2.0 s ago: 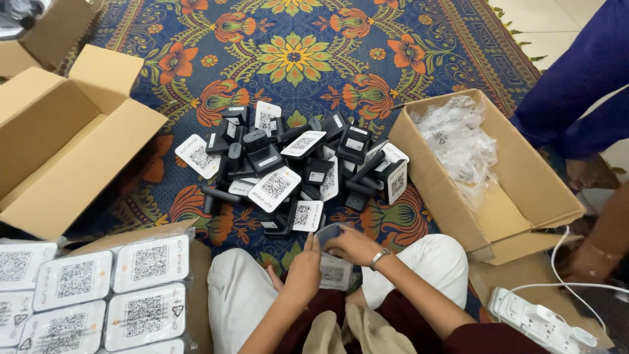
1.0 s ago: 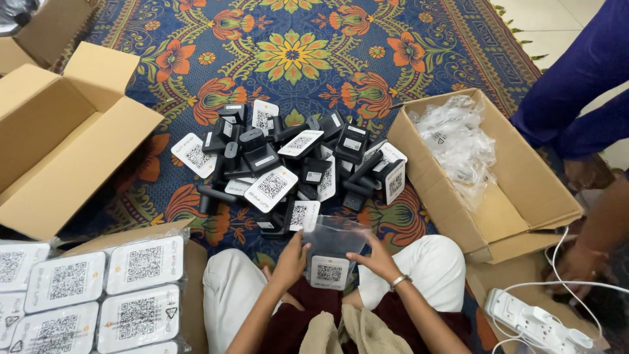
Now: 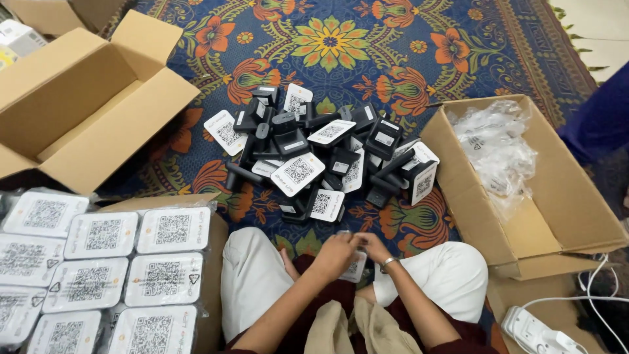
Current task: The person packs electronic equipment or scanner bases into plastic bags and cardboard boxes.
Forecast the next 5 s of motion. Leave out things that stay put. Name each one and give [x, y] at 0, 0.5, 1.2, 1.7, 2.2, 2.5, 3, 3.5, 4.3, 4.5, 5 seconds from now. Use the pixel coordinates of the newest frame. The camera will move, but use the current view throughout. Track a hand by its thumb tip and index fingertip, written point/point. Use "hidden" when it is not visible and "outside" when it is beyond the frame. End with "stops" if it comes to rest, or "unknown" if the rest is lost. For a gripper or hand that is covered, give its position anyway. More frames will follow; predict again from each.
QR code stand in plastic bag: [353, 265] [343, 254] outside outside outside outside outside hidden hidden hidden hidden
open cardboard box: [81, 106] [81, 106] [81, 106] [81, 106] [81, 106] [81, 106] [81, 106] [48, 88] [106, 74] [140, 79] [160, 89]
left hand: [356, 254]/[355, 238] [348, 230]/[339, 223] [135, 312]/[120, 324] outside [117, 338]/[94, 321] [145, 306]/[129, 283] [141, 234]/[132, 233] [123, 147]/[90, 128] [142, 125]/[125, 122] [196, 118]/[183, 107] [214, 130]/[204, 122]
right hand: [358, 246]/[350, 241] [356, 241]/[352, 234] [154, 342]/[152, 316] outside outside outside outside [188, 233]/[176, 177] [205, 221]/[187, 198] [205, 220]/[187, 194] [224, 207]/[222, 179]

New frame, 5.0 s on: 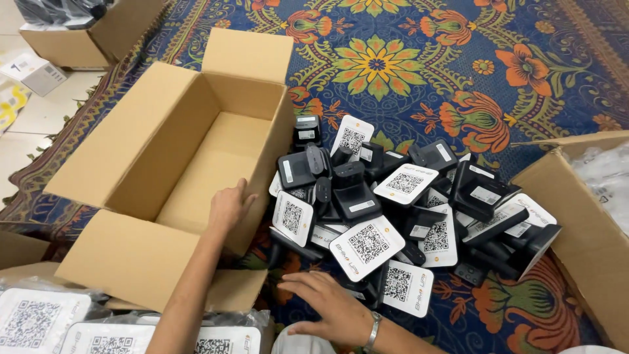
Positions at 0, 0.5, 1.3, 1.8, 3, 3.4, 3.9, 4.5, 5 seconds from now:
open cardboard box: [192, 157] [216, 154] [209, 156] [223, 156] stops
black stand with white QR face: [405, 287] [405, 287] [405, 287] [405, 287] [405, 287] [405, 287] [405, 287] [439, 286] [418, 293]
clear plastic bag: hidden hidden hidden hidden [541, 292] [465, 332] [469, 345] [435, 317] [421, 331]
pile of black QR code stands: [403, 206] [416, 203] [420, 211] [466, 225] stops
left hand: [255, 196]/[242, 188] [284, 191]/[271, 186] [265, 190]/[251, 180] [517, 209]/[519, 176] [452, 278]/[460, 280] [394, 281]/[388, 275] [426, 304]/[392, 284] [434, 333]/[430, 328] [430, 339]/[421, 324]
right hand: [290, 339]/[281, 288] [343, 295]/[339, 274] [379, 277]/[362, 252] [607, 222]/[610, 216] outside/[612, 263] [533, 348]/[505, 309] outside/[513, 307] [468, 303]/[457, 273] [428, 295]/[435, 261]

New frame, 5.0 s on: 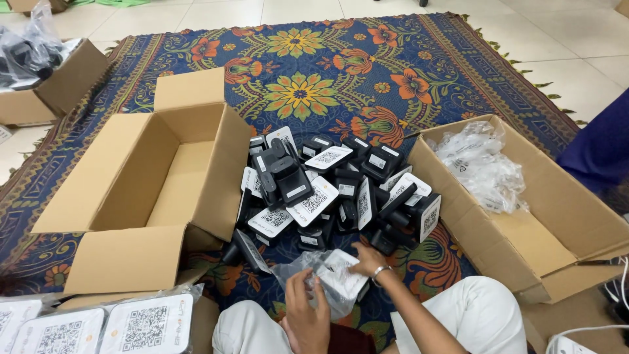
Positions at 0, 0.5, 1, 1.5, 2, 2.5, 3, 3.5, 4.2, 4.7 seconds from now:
black stand with white QR face: [343, 273] [358, 298] [424, 266] [381, 283] [356, 272] [343, 289] [356, 310] [356, 309] [351, 308] [357, 306]
clear plastic bag: [310, 276] [318, 269] [354, 258] [361, 265] [348, 269] [339, 288] [358, 291] [357, 281] [351, 289] [357, 294]
left hand: [316, 280]/[310, 271] [318, 289]/[323, 279] [326, 267]/[342, 231] [348, 268]/[368, 232] [388, 295]/[405, 261] [375, 298]/[380, 252] [328, 282]/[344, 265] [315, 250]/[315, 247] [344, 265]/[340, 260] [351, 270]/[346, 254]
right hand: [346, 270]/[352, 243] [378, 287]/[380, 286] [454, 269]/[435, 258] [411, 272]/[394, 275] [388, 285]/[384, 273] [356, 273]/[368, 275] [385, 274]/[363, 278] [403, 264]/[406, 262] [377, 281]/[371, 275] [352, 268]/[348, 266]

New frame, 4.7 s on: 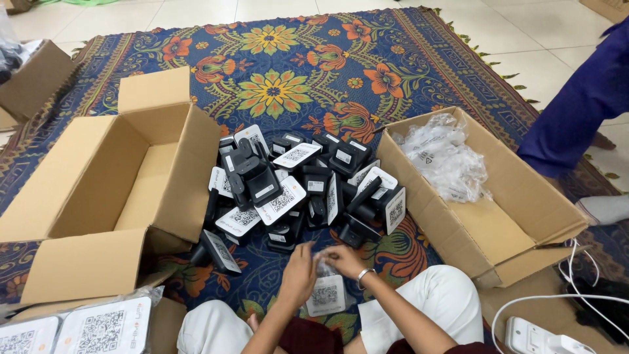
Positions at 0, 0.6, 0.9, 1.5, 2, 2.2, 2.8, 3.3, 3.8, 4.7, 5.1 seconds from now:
open cardboard box: [123, 177] [123, 177] [123, 177] [126, 170] [127, 139] [199, 130] [338, 242] [312, 254] [321, 243] [224, 209] [54, 327]
black stand with white QR face: [325, 294] [316, 273] [293, 234] [288, 228] [317, 198] [336, 192] [308, 224] [245, 251] [239, 258] outside outside
clear plastic bag: [325, 282] [317, 276] [296, 233] [285, 226] [314, 194] [331, 189] [303, 220] [246, 246] [239, 253] outside outside
left hand: [318, 260]/[313, 245] [302, 256]/[293, 259] [274, 242]/[279, 242] [183, 207]/[167, 208] [191, 195]/[180, 197] [227, 220]/[218, 224] outside [252, 326]/[242, 314] [200, 258]/[171, 248] outside outside
right hand: [322, 258]/[319, 256] [335, 246]/[343, 246] [305, 244]/[301, 242] [295, 241]/[295, 235] [331, 213]/[332, 200] [354, 207]/[355, 188] [325, 233]/[321, 213] [253, 262]/[258, 233] [244, 276]/[258, 232] outside outside

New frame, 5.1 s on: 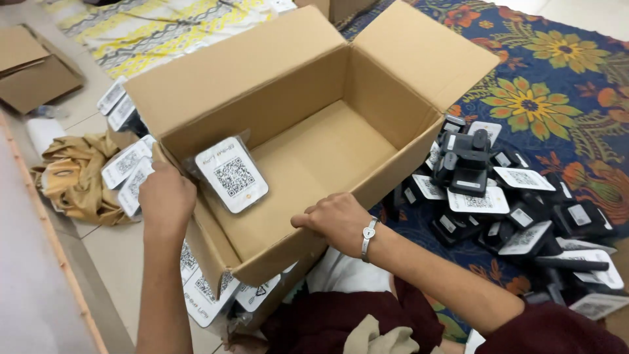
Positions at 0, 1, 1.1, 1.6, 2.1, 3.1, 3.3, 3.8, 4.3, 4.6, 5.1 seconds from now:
clear plastic bag: hidden hidden hidden outside outside [506, 244] [504, 251] [500, 254] [502, 264] [494, 262] [495, 271]
left hand: [180, 180]/[164, 176] [468, 130]/[470, 122] [524, 147]/[523, 135] outside [593, 284]/[588, 272] [466, 215]/[460, 216] [459, 207]/[456, 208] [460, 211]/[463, 195] [464, 212]/[462, 216] [462, 207]/[462, 206] [463, 223]/[468, 229]
right hand: [320, 228]/[303, 223] [407, 203]/[410, 166] [457, 195]/[467, 167] outside outside [552, 292]/[531, 274] [564, 291]/[534, 289] [573, 296]/[565, 268] [562, 311]/[545, 281] [574, 303]/[549, 273] [562, 307]/[528, 291]

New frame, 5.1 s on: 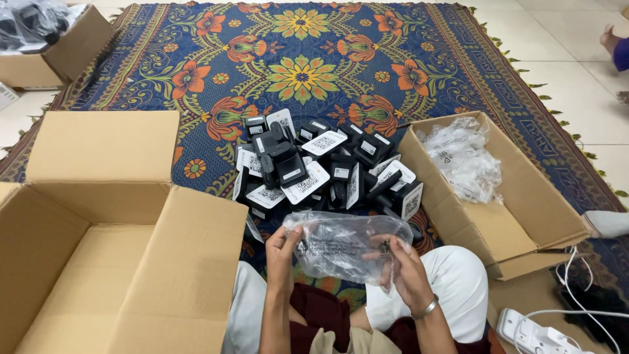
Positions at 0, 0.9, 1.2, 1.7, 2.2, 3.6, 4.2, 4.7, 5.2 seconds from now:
clear plastic bag: [344, 246] [343, 239] [335, 242] [371, 247] [354, 247] [345, 237] [344, 231] [348, 248] [353, 264]
black stand with white QR face: [411, 231] [411, 231] [411, 231] [399, 237] [396, 246] [373, 248] [347, 235] [342, 246] [349, 278]
left hand: [298, 227]/[306, 228] [316, 220]/[282, 206] [366, 255]/[357, 233] [348, 245]/[356, 239] [344, 238]/[333, 235] [335, 255]/[351, 223] [369, 275]/[393, 238] [362, 275]/[376, 237] [335, 254]/[343, 244]
right hand: [396, 237]/[374, 240] [412, 245]/[393, 216] [403, 246]/[377, 225] [428, 240]/[397, 243] [411, 262]/[404, 261] [405, 243]/[392, 243] [379, 256]/[375, 245] [362, 244]/[360, 242] [353, 252]/[346, 248]

